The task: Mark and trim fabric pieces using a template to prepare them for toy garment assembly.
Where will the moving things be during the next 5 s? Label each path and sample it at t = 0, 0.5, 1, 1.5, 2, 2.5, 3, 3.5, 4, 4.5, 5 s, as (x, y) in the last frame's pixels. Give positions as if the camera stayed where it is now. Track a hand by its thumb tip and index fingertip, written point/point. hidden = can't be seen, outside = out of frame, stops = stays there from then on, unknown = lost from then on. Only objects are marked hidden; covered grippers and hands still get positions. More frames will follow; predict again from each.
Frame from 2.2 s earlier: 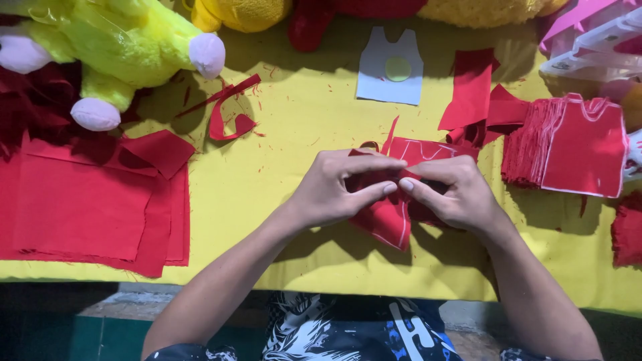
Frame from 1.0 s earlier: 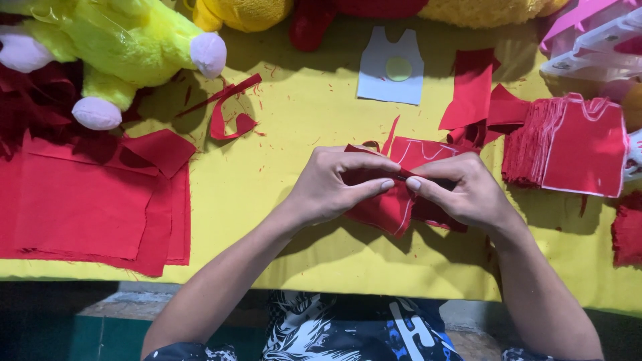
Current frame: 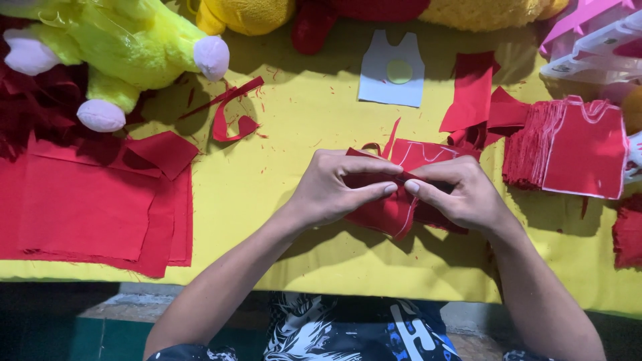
left hand: (396, 187)/(403, 170) (397, 190)/(404, 173) (395, 191)/(403, 174) (397, 192)/(406, 174) (394, 183)/(405, 156) (399, 186)/(403, 164) (399, 185)/(404, 162) stops

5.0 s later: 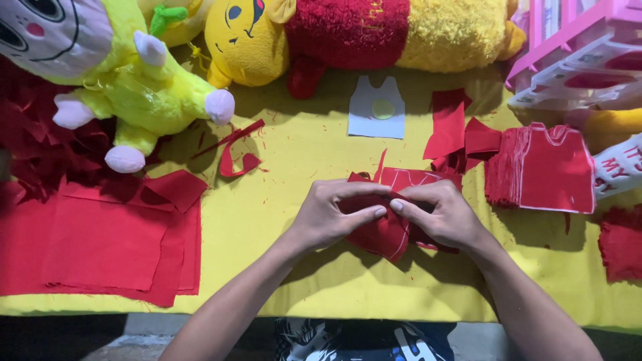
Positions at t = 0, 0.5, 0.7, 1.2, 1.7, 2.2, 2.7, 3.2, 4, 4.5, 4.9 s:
black and green thread snips: hidden hidden hidden hidden hidden hidden (396, 195) (411, 176) (410, 201) (415, 196) (411, 200)
left hand: (387, 211)/(391, 188) (386, 210)/(391, 187) (386, 210)/(390, 187) (385, 211)/(390, 188) (385, 211)/(390, 190) (384, 212)/(388, 190) (376, 205)/(388, 178) (368, 202)/(377, 155) (369, 217)/(381, 168) (373, 209)/(376, 177) (373, 207)/(385, 200)
right hand: (392, 204)/(388, 212) (393, 203)/(385, 209) (391, 205)/(383, 207) (392, 204)/(382, 207) (392, 204)/(382, 207) (391, 205)/(384, 212) (396, 202)/(387, 208) (419, 181)/(404, 179) (391, 206)/(385, 199) (401, 200)/(395, 197) (398, 209)/(393, 204)

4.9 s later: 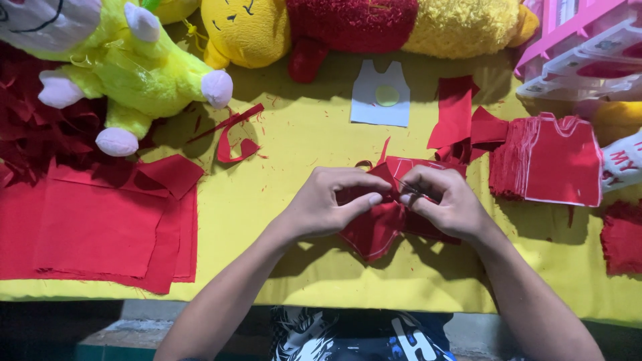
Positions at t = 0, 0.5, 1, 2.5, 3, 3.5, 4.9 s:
right hand: (402, 199)/(398, 194) (401, 202)/(390, 188) (405, 198)/(391, 193) (403, 196)/(389, 199) stops

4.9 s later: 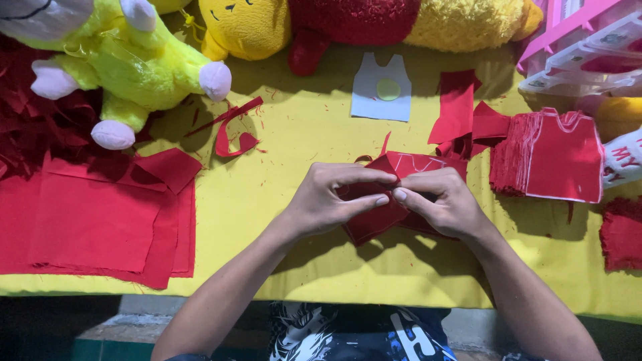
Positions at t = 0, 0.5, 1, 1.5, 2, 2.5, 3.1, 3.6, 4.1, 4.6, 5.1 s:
right hand: (400, 192)/(389, 197) (400, 193)/(396, 207) (395, 195)/(404, 216) (391, 190)/(407, 212) (394, 189)/(398, 208) (400, 189)/(384, 190) (400, 191)/(387, 196) (400, 192)/(388, 198) (401, 189)/(396, 205) (397, 190)/(398, 209) (398, 189)/(394, 205)

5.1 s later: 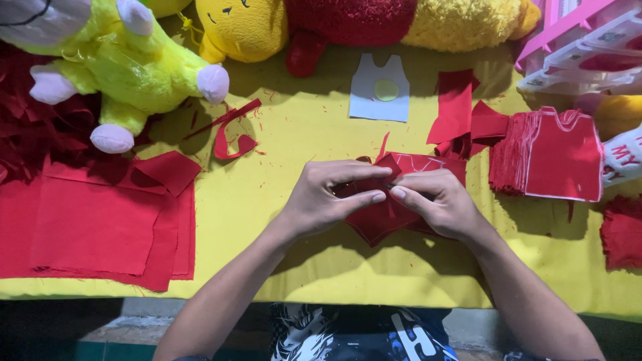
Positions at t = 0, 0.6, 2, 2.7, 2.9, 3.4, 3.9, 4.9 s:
left hand: (387, 195)/(391, 172) (388, 198)/(392, 174) (389, 205)/(392, 178) (390, 209)/(395, 180) stops
right hand: (397, 188)/(393, 205) (393, 188)/(399, 209) (392, 190)/(404, 213) (391, 194)/(407, 216) (392, 195)/(409, 217) (393, 195)/(409, 217) (393, 184)/(405, 210) (394, 193)/(396, 207)

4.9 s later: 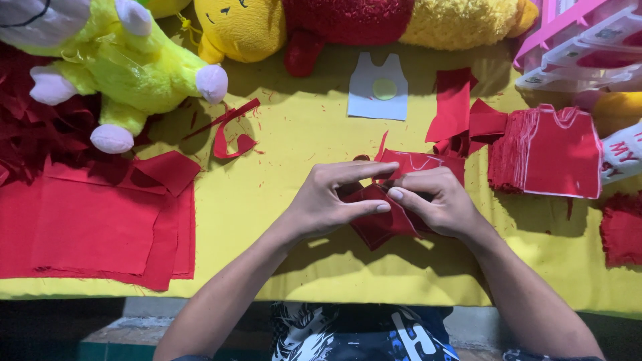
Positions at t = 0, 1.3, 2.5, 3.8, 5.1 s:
red fabric piece with white vest outline: (381, 214) (366, 196) (373, 205) (368, 197) (366, 186)
black and green thread snips: (393, 187) (399, 166) (412, 177) (413, 161) (424, 178)
red fabric offcut strip: hidden hidden (469, 104) (443, 109) (443, 109)
left hand: (390, 210)/(395, 166) (346, 153)/(346, 142) (364, 179)/(363, 163) (361, 176)/(362, 169) (367, 177)/(365, 156)
right hand: (394, 191)/(396, 206) (391, 172)/(397, 152) (477, 122)/(494, 94) (412, 157)/(405, 148) (393, 181)/(390, 182)

